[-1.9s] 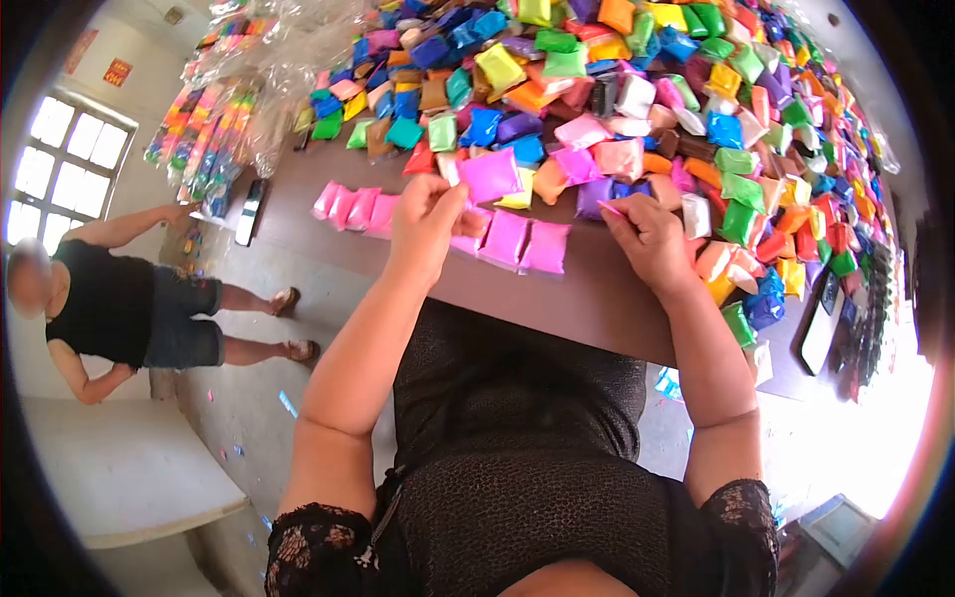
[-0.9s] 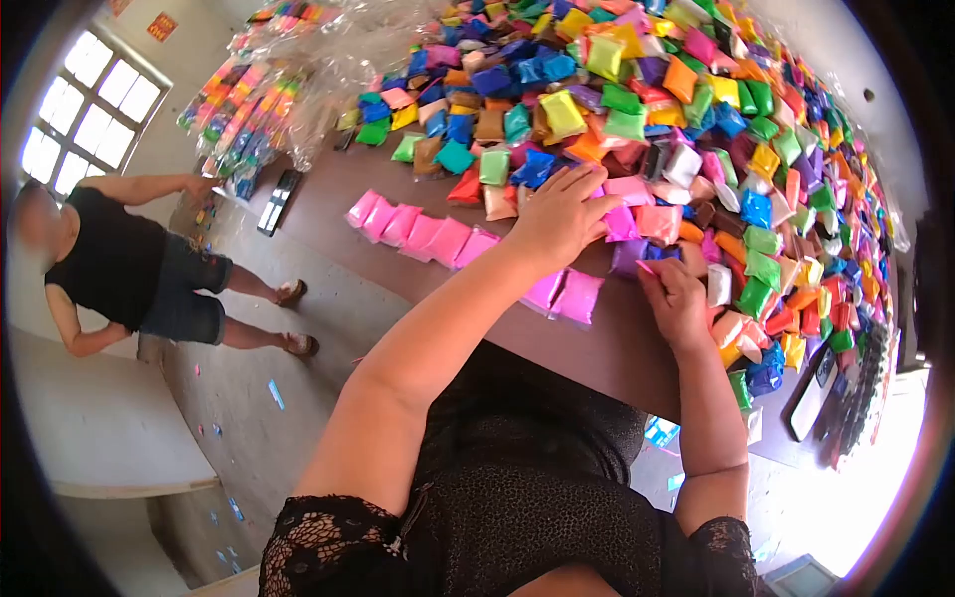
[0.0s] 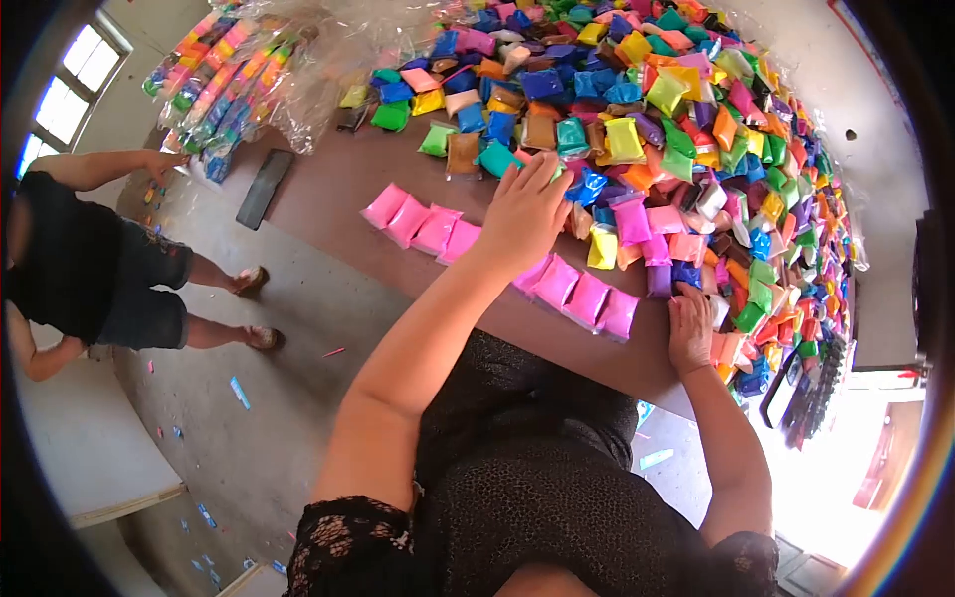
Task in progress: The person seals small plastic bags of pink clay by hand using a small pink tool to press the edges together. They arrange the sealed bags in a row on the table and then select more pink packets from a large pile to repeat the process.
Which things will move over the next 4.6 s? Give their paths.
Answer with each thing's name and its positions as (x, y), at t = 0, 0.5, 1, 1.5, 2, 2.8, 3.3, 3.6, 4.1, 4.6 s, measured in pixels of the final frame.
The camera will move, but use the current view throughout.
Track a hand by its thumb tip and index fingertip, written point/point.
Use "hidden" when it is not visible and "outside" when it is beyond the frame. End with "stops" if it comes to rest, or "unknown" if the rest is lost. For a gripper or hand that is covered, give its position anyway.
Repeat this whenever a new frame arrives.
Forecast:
small pink plastic tool: (671, 301) (672, 301) (672, 301) (672, 300) (672, 299) (671, 298) (680, 306) (660, 387) (634, 467) (613, 535)
bright pink clay packet: hidden hidden hidden hidden hidden (561, 196) (617, 367) (601, 413) (576, 478) (553, 545)
dark magenta clay packet: hidden hidden (573, 97) (565, 111) (543, 116) stops
left hand: (563, 203)/(563, 170) (570, 144)/(566, 127) (561, 109)/(553, 103) (558, 125)/(560, 114) (555, 128)/(539, 114) (571, 196)/(570, 181) (626, 369)/(629, 349) (612, 421)/(616, 391) (582, 490)/(592, 468) (560, 557)/(572, 541)

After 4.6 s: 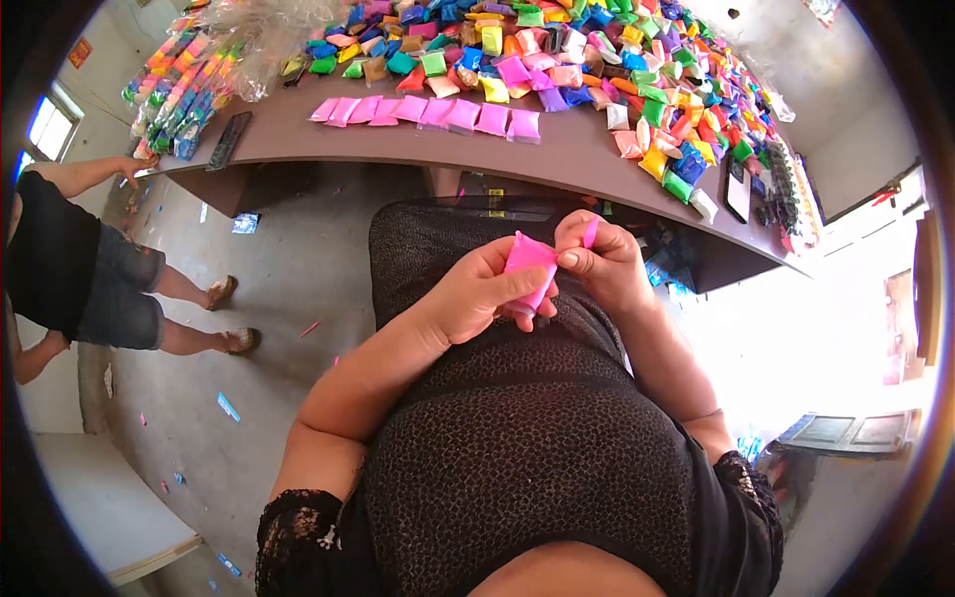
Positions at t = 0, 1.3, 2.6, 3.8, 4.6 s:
small pink plastic tool: (589, 233) (565, 238) (552, 230) (562, 219) (552, 228)
bright pink clay packet: (528, 272) (541, 289) (497, 226) (511, 248) (507, 262)
left hand: (538, 264)/(549, 263) (558, 316)/(556, 299) (494, 216)/(507, 202) (509, 247)/(502, 211) (508, 236)/(513, 231)
right hand: (558, 263)/(554, 247) (559, 262)/(542, 260) (528, 246)/(521, 244) (545, 230)/(536, 237) (529, 244)/(524, 244)

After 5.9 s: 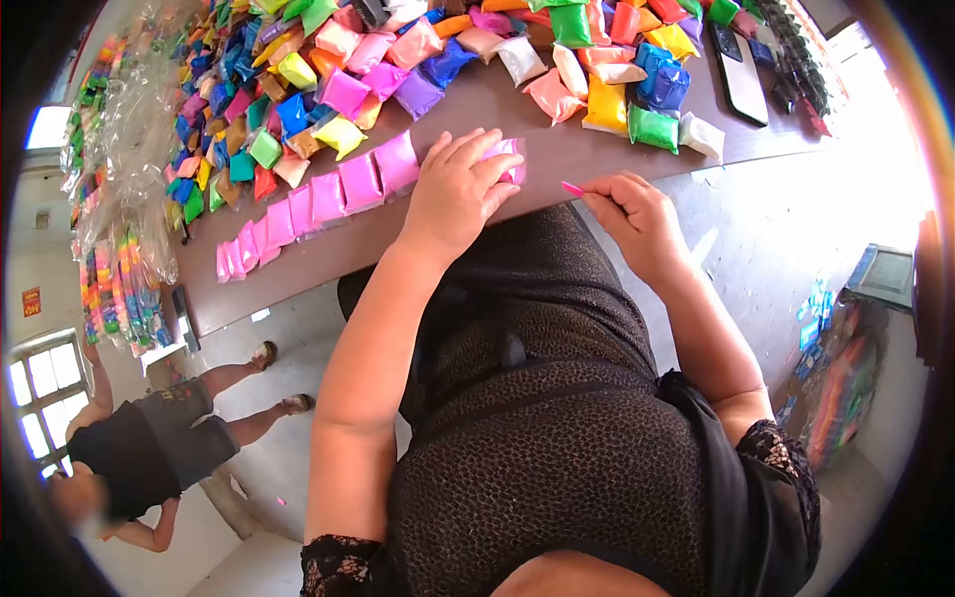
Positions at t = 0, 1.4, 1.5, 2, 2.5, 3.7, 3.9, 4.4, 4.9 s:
small pink plastic tool: (573, 190) (526, 148) (527, 151) (526, 151) (507, 142) (520, 147) (518, 146) (517, 146) (514, 154)
right hand: (592, 197)/(588, 189) (556, 169)/(543, 148) (557, 169)/(542, 150) (546, 166)/(535, 149) (534, 155)/(524, 145) (542, 151)/(535, 141) (540, 151)/(535, 141) (538, 151)/(533, 141) (537, 159)/(530, 148)

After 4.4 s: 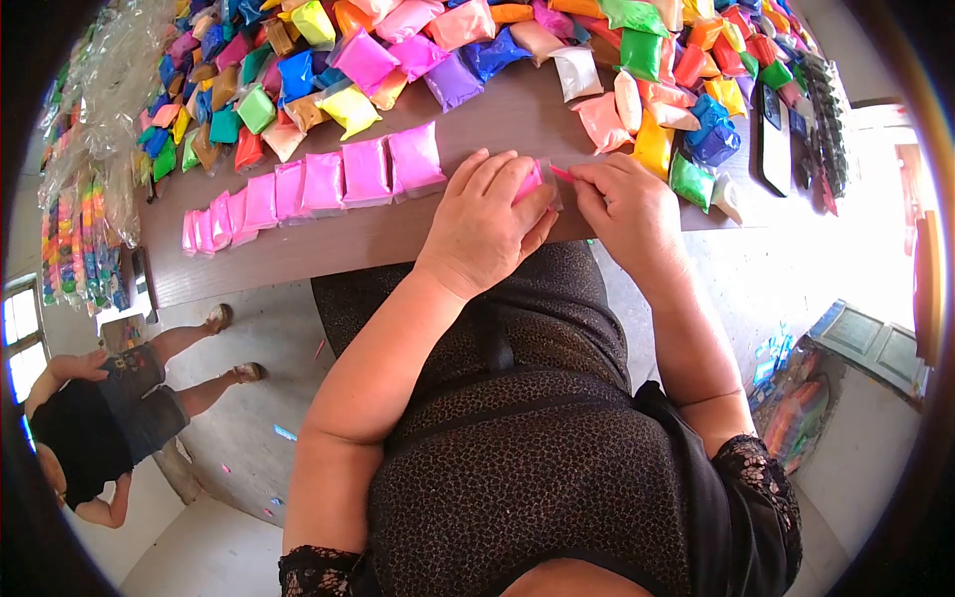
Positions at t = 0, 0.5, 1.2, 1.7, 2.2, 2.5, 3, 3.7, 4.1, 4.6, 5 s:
small pink plastic tool: (561, 173) (555, 180) (567, 184) (566, 186) (562, 190) (558, 187) (555, 172) (578, 170) (469, 235) (337, 318) (223, 167)
bright pink clay packet: (528, 182) (528, 180) (529, 181) (529, 181) (529, 182) (530, 182) (530, 181) (526, 205) (429, 308) (271, 358) (206, 364)
left hand: (545, 209)/(546, 191) (543, 211)/(543, 188) (543, 210)/(544, 191) (543, 209)/(546, 191) (542, 210)/(546, 187) (546, 209)/(541, 189) (542, 211)/(541, 189) (545, 222)/(532, 166) (414, 308)/(428, 270) (253, 344)/(266, 333) (184, 358)/(200, 325)
right hand: (584, 184)/(579, 172) (579, 192)/(572, 177) (588, 195)/(584, 182) (588, 196)/(581, 182) (585, 201)/(579, 187) (578, 203)/(570, 187) (572, 187)/(567, 170) (561, 195)/(564, 182) (450, 271)/(450, 273) (343, 322)/(336, 306) (230, 181)/(228, 157)

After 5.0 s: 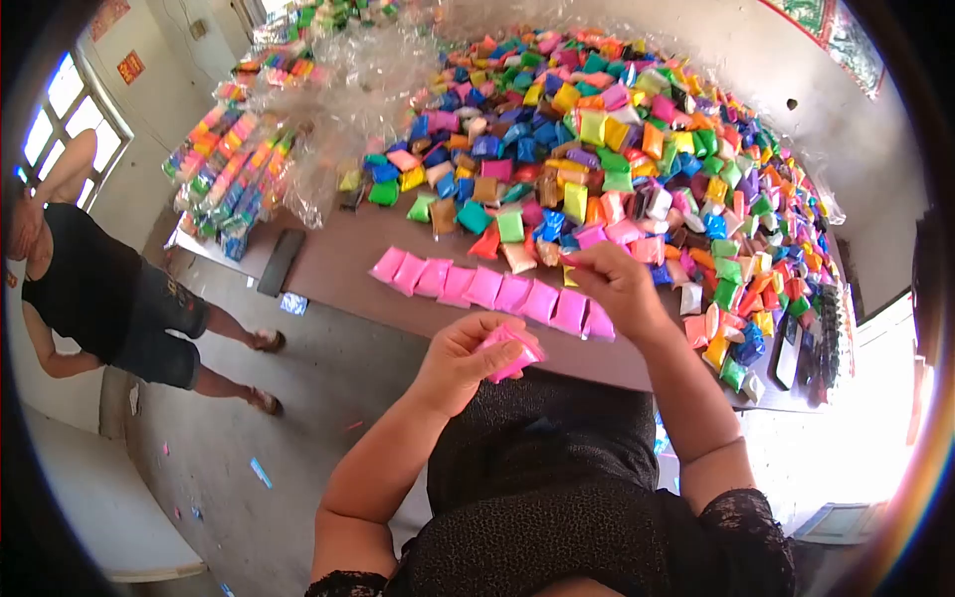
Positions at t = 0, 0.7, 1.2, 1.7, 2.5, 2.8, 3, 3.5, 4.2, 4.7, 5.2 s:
small pink plastic tool: (567, 261) (619, 207) (624, 285) (623, 362) (629, 360) (630, 377) (622, 381) (617, 383) (618, 387) (617, 397) (626, 397)
bright pink clay packet: (512, 352) (592, 377) (600, 344) (554, 344) (602, 379) (599, 380) (600, 387) (600, 391) (600, 399) (606, 409) (614, 408)
left hand: (511, 338)/(518, 329) (602, 382)/(601, 376) (608, 354)/(611, 342) (559, 328)/(565, 324) (603, 369)/(602, 359) (597, 364)/(598, 356) (599, 373)/(600, 363) (604, 384)/(605, 373) (603, 390)/(608, 380) (611, 400)/(612, 392) (617, 402)/(621, 394)
right hand: (572, 272)/(570, 259) (622, 221)/(613, 228) (614, 319)/(610, 314) (617, 375)/(614, 369) (642, 370)/(639, 358) (641, 384)/(638, 373) (635, 389)/(633, 378) (630, 391)/(628, 381) (628, 394)/(630, 386) (627, 401)/(620, 397) (636, 399)/(629, 394)

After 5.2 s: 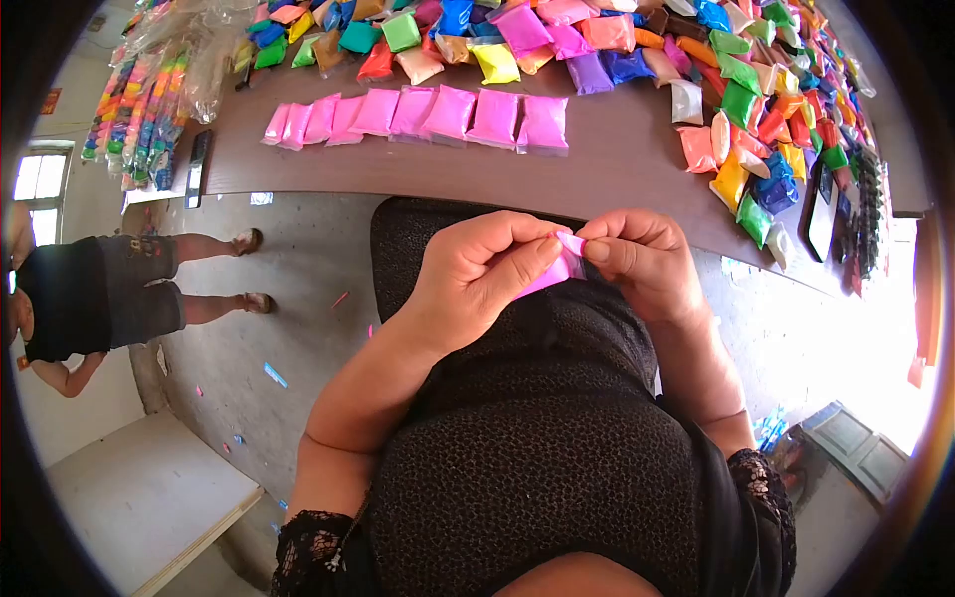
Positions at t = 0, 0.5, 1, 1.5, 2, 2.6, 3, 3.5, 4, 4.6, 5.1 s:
small pink plastic tool: (573, 243) (575, 242) (632, 206) (567, 226) (680, 266) (679, 233) (653, 197) (650, 195) (643, 184) (638, 179) (627, 173)
bright pink clay packet: (549, 264) (552, 264) (537, 266) (521, 262) (537, 233) (626, 184) (620, 181) (622, 182) (617, 177) (612, 176) (607, 176)
left hand: (548, 254)/(559, 241) (551, 252)/(562, 239) (529, 244)/(543, 233) (515, 237)/(527, 218) (542, 226)/(549, 203) (626, 210)/(643, 177) (612, 211)/(635, 188) (613, 210)/(635, 188) (627, 215)/(634, 192) (626, 224)/(634, 206) (626, 224)/(631, 206)
right hand: (589, 249)/(579, 239) (594, 248)/(577, 241) (645, 221)/(623, 211) (582, 242)/(574, 230) (692, 281)/(693, 271) (693, 251)/(693, 239) (667, 218)/(667, 205) (663, 216)/(664, 201) (655, 217)/(658, 198) (655, 188)/(649, 179) (642, 190)/(645, 185)

